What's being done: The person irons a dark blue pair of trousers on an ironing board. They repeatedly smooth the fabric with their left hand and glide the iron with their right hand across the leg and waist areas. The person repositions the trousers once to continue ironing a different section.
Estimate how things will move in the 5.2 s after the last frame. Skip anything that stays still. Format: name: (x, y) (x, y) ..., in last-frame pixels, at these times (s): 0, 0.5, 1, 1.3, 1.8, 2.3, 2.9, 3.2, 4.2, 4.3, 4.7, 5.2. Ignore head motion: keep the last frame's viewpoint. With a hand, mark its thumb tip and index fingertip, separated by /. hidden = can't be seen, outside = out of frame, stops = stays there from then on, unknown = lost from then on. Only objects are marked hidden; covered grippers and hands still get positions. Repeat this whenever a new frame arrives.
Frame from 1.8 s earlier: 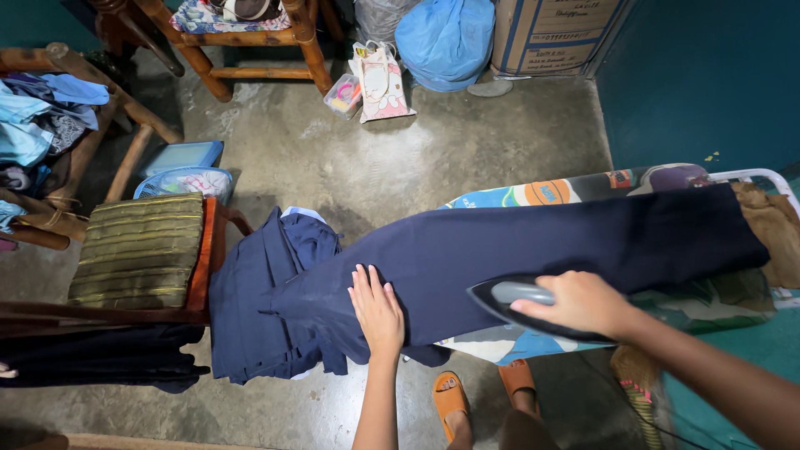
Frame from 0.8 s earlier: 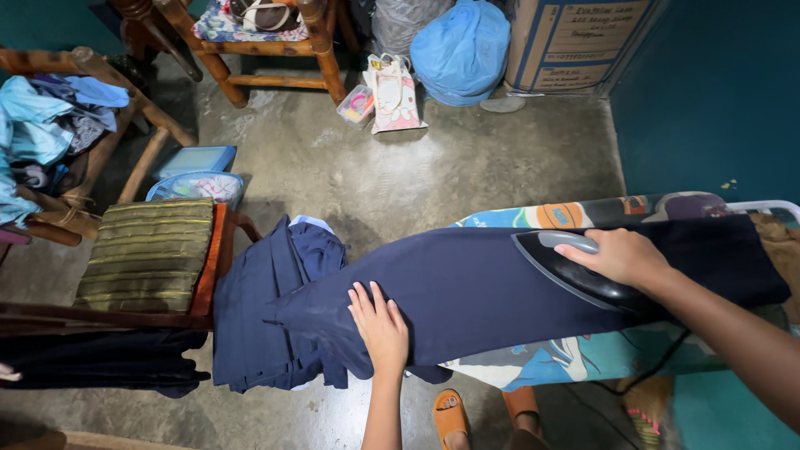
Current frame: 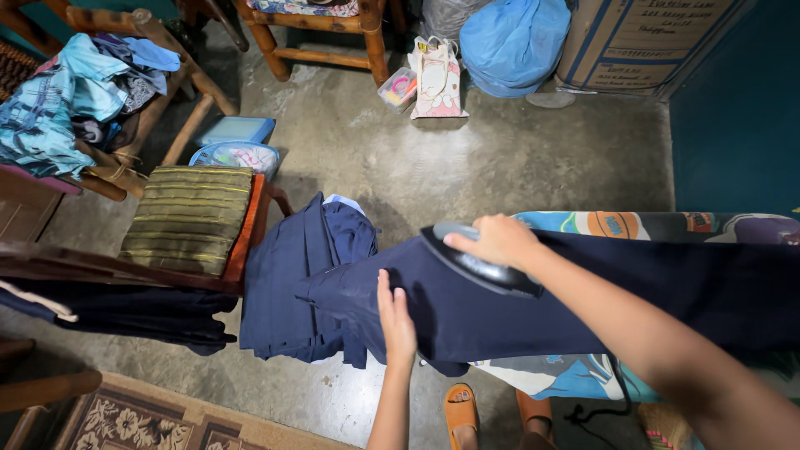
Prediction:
black and gray clothes iron: (480, 261) (495, 352) (513, 316) (607, 287) (647, 279) (508, 244) (485, 301) (507, 345) (587, 348) (557, 347) (567, 349) (740, 335)
left hand: (398, 290)/(383, 271) (342, 300)/(340, 281) (386, 302)/(375, 283) (436, 281)/(424, 260) (448, 280)/(428, 257) (447, 284)/(427, 260) (384, 277)/(368, 259) (394, 287)/(378, 269) (431, 291)/(422, 272) (422, 288)/(421, 271) (424, 289)/(421, 273) (435, 295)/(419, 276)
right hand: (449, 241)/(483, 240) (472, 360)/(490, 334) (487, 308)/(523, 293) (589, 263)/(624, 265) (627, 258)/(655, 257) (477, 229)/(512, 227) (457, 301)/(488, 290) (482, 346)/(503, 326) (566, 350)/(593, 341) (534, 352)/(564, 338) (542, 352)/(572, 336) (723, 330)/(739, 323)

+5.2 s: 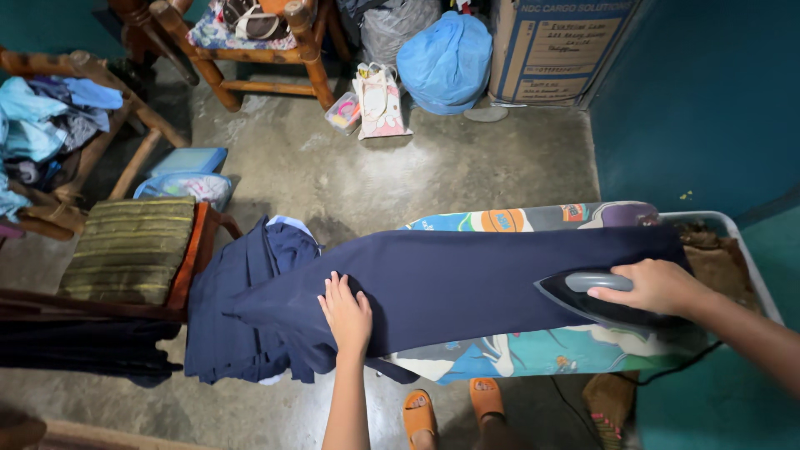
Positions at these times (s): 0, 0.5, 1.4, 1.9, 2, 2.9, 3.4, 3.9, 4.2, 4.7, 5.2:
black and gray clothes iron: (610, 299) (546, 310) (569, 250) (477, 238) (443, 236) (399, 281) (396, 288) (454, 288) (535, 288) (434, 313) (560, 302)
dark blue trousers: (458, 285) (458, 285) (458, 285) (458, 285) (458, 285) (443, 272) (437, 272) (425, 277) (417, 279) (435, 284) (435, 284)
left hand: (360, 293)/(345, 276) (385, 288)/(374, 274) (418, 274)/(406, 260) (399, 275)/(390, 262) (372, 276)/(362, 263) (268, 281)/(251, 297) (254, 272)/(248, 269) (213, 269)/(179, 269) (295, 259)/(278, 245) (334, 261)/(326, 248) (399, 276)/(389, 263)
right hand: (593, 295)/(613, 289) (527, 320)/(545, 306) (546, 240)/(574, 234) (450, 231)/(474, 222) (415, 229)/(443, 221) (374, 280)/(409, 275) (371, 287)/(404, 283) (432, 281)/(464, 279) (519, 263)/(544, 273) (410, 299)/(441, 305) (537, 284)/(570, 294)

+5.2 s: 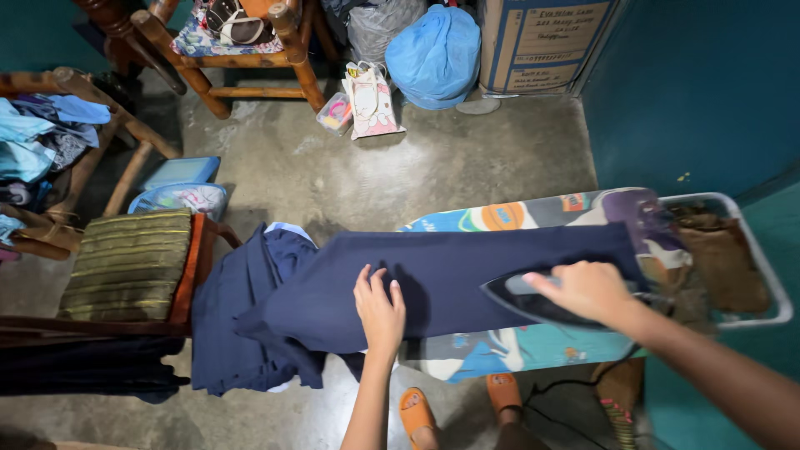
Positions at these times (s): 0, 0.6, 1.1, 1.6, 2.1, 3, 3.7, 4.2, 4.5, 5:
black and gray clothes iron: (555, 297) (561, 293) (540, 252) (507, 255) (416, 241) (585, 248) (458, 258) (445, 318) (524, 315) (455, 326)
left hand: (395, 283)/(383, 271) (417, 297)/(392, 283) (410, 296)/(388, 283) (396, 285)/(376, 273) (360, 287)/(343, 276) (429, 260)/(416, 244) (368, 313)/(358, 296) (343, 315)/(337, 297) (372, 312)/(362, 294) (349, 309)/(345, 291)
right hand: (531, 281)/(564, 288) (536, 288)/(561, 285) (519, 241)/(542, 231) (482, 245)/(502, 237) (384, 229)/(414, 226) (562, 227)/(588, 232) (428, 249)/(459, 245) (414, 318)/(449, 306) (497, 307)/(531, 303) (425, 321)/(463, 318)

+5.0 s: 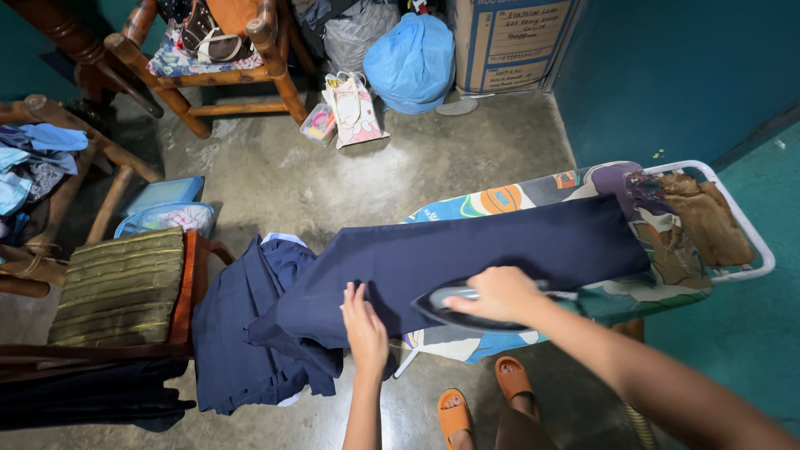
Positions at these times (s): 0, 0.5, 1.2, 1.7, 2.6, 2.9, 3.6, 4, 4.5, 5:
black and gray clothes iron: (478, 307) (537, 284) (627, 260) (620, 270) (627, 240) (610, 225) (619, 233) (555, 213) (590, 222) (635, 235)
left hand: (368, 303)/(362, 286) (409, 285)/(399, 268) (461, 291)/(444, 269) (456, 292)/(439, 271) (487, 273)/(466, 258) (503, 264)/(483, 249) (498, 250)/(479, 236) (482, 255)/(462, 243) (477, 256)/(457, 243) (493, 247)/(473, 235)
right hand: (449, 305)/(483, 300) (514, 270)/(545, 271) (607, 253)/(626, 242) (603, 276)/(620, 263) (612, 240)/(628, 221) (589, 218)/(613, 211) (601, 234)/(617, 217) (532, 209)/(554, 197) (567, 214)/(584, 203) (628, 245)/(635, 220)

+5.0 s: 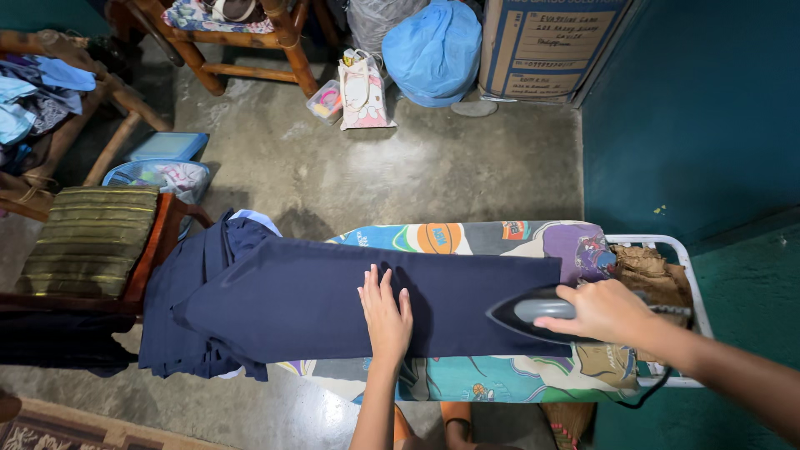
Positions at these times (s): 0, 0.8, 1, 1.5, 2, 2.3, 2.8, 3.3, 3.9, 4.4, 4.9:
black and gray clothes iron: (558, 315) (455, 277) (424, 274) (393, 310) (512, 334) (567, 342) (529, 296) (542, 329) (529, 292) (506, 280) (549, 309)
left hand: (404, 290)/(387, 272) (372, 300)/(351, 283) (350, 310)/(329, 293) (328, 322)/(311, 304) (345, 317)/(329, 297) (361, 318)/(347, 296) (390, 313)/(376, 292) stops
right hand: (543, 325)/(567, 296) (427, 272)/(459, 260) (388, 265)/(424, 249) (361, 314)/(402, 295) (485, 332)/(525, 321) (542, 336)/(571, 315) (508, 287)/(547, 277) (518, 331)/(551, 323) (507, 288)/(544, 275) (478, 261)/(517, 257) (528, 268)/(557, 281)

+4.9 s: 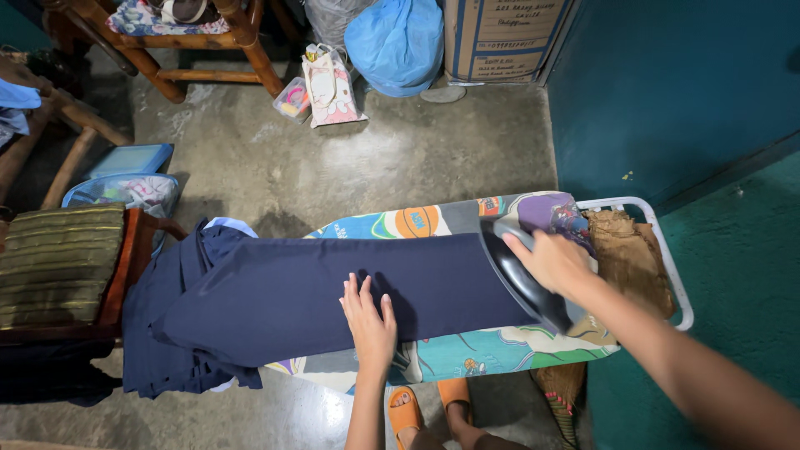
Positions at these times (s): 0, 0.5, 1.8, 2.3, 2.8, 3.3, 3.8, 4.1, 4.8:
black and gray clothes iron: (532, 275) (542, 286) (459, 325) (363, 330) (492, 317) (372, 340) (337, 291) (410, 260) (516, 263)
left hand: (385, 296)/(367, 278) (395, 286)/(378, 267) (328, 308)/(312, 290) (278, 310)/(264, 288) (282, 316)/(272, 292) (247, 324)/(235, 303) (242, 322)/(227, 302) (272, 310)/(256, 288) (337, 290)/(321, 270)
right hand: (508, 238)/(537, 248) (535, 251)/(556, 254) (435, 326)/(456, 310) (332, 316)/(368, 318) (478, 298)/(513, 293) (341, 336)/(384, 319) (306, 268)/(350, 269) (386, 234)/(424, 240) (496, 245)/(527, 236)

